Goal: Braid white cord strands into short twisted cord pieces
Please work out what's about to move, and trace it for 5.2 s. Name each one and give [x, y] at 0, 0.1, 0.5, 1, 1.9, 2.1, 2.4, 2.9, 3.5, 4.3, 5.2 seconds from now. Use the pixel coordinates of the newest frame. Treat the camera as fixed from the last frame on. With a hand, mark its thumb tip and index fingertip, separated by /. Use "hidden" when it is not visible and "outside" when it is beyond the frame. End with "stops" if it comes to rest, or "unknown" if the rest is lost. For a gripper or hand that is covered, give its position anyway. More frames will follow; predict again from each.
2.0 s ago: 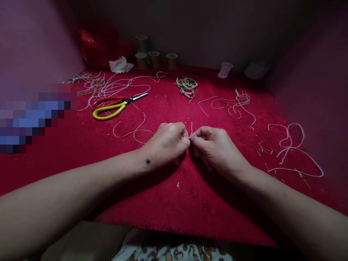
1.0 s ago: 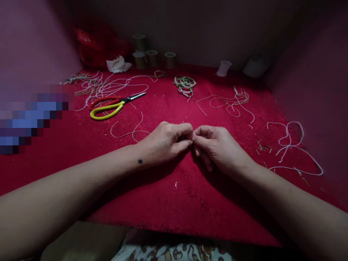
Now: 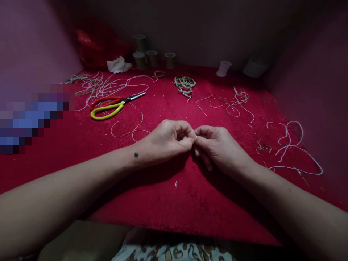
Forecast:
white and green braided cord: [195, 138] [195, 135] [187, 138] [194, 141] [187, 137] [188, 136] [188, 137] [187, 138] [184, 130] [187, 136] [188, 136]
left hand: [192, 141]/[194, 144] [195, 150]/[197, 155] [200, 184]/[197, 189] [192, 143]/[189, 143] [184, 154]/[182, 161] [183, 149]/[182, 156] [182, 149]/[181, 155] [178, 145]/[178, 149] [184, 148]/[181, 157] [187, 163]/[188, 175] [184, 152]/[189, 151]

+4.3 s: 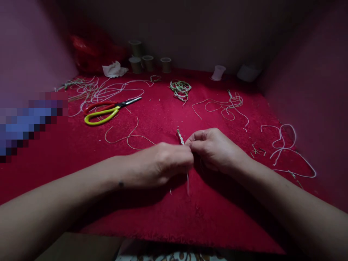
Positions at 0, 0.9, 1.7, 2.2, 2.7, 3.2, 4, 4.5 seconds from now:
left hand: [182, 170]/[183, 182] [179, 157]/[184, 157] [180, 139]/[178, 145] [182, 146]/[179, 152] [185, 147]/[182, 153] [181, 147]/[184, 150] [181, 148]/[182, 151] [163, 147]/[165, 151]
right hand: [188, 147]/[188, 149] [187, 144]/[188, 148] [188, 147]/[189, 153] [193, 151]/[188, 144] [192, 147]/[188, 151] [191, 147]/[187, 154] [191, 150]/[186, 158] [194, 147]/[185, 151]

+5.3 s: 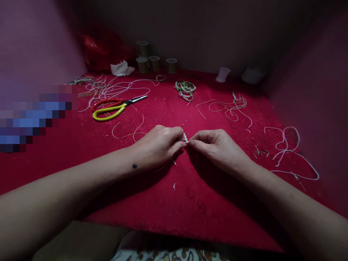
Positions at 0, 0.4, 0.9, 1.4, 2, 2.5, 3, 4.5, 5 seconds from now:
left hand: [185, 145]/[180, 148] [179, 149]/[178, 153] [190, 161]/[185, 168] [179, 143]/[181, 141] [181, 149]/[175, 153] [178, 150]/[173, 155] [181, 147]/[178, 151] [174, 142]/[174, 140] [178, 140]/[174, 138]
right hand: [192, 143]/[189, 151] [192, 144]/[190, 152] [193, 145]/[191, 152] [190, 143]/[190, 148] [196, 142]/[190, 146] [189, 150]/[184, 152] [185, 148]/[186, 151] [187, 144]/[184, 146] [187, 141]/[182, 140]

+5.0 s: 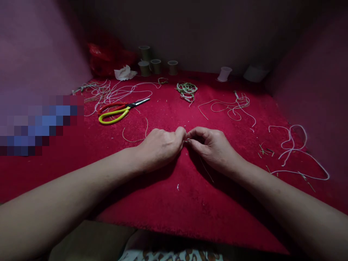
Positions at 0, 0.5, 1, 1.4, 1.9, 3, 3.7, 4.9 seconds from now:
left hand: [181, 141]/[177, 139] [182, 141]/[180, 142] [185, 143]/[184, 138] [186, 141]/[186, 142] [183, 140]/[185, 144] stops
right hand: [190, 141]/[184, 141] [188, 141]/[186, 144] [192, 139]/[190, 141] [193, 140]/[192, 143] [198, 140]/[194, 141] [195, 141]/[191, 142] [193, 142]/[191, 144] [195, 138]/[190, 141]

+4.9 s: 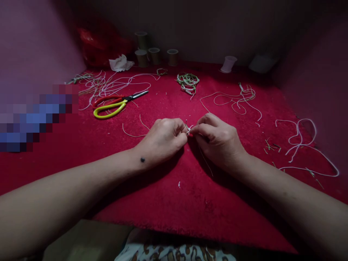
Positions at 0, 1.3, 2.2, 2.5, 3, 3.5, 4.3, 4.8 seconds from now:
white and green braided cord: [189, 130] [189, 132] [191, 137] stops
left hand: [183, 135]/[186, 140] [182, 136]/[182, 143] [178, 139]/[178, 143] [186, 139]/[188, 135] [188, 139]/[189, 144] [189, 140]/[187, 148] [188, 140]/[184, 147] [189, 140]/[187, 148]
right hand: [197, 133]/[191, 136] [196, 134]/[195, 136] [218, 147]/[215, 152] [212, 144]/[207, 148] [201, 144]/[202, 142] [201, 153]/[202, 152] [198, 152]/[201, 153] [199, 137]/[195, 129]

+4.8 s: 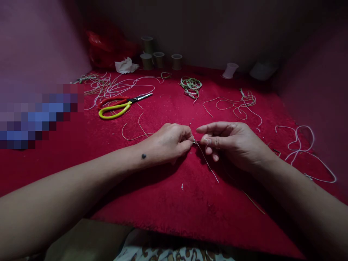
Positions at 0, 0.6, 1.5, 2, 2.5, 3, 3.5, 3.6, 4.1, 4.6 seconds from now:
left hand: [192, 143]/[191, 150] [185, 150]/[184, 156] [184, 142]/[182, 148] [182, 144]/[178, 153] [186, 147]/[182, 157] [185, 148]/[182, 158] [190, 143]/[183, 154] [189, 144]/[182, 153] [185, 148]/[176, 154] [183, 152]/[176, 160]
right hand: [203, 140]/[199, 132] [194, 140]/[197, 138] [192, 139]/[190, 146] [193, 146]/[193, 147] [191, 143]/[188, 146] [194, 145]/[191, 148] [196, 143]/[196, 148] [198, 142]/[196, 145] [206, 137]/[204, 140] [212, 134]/[212, 137]

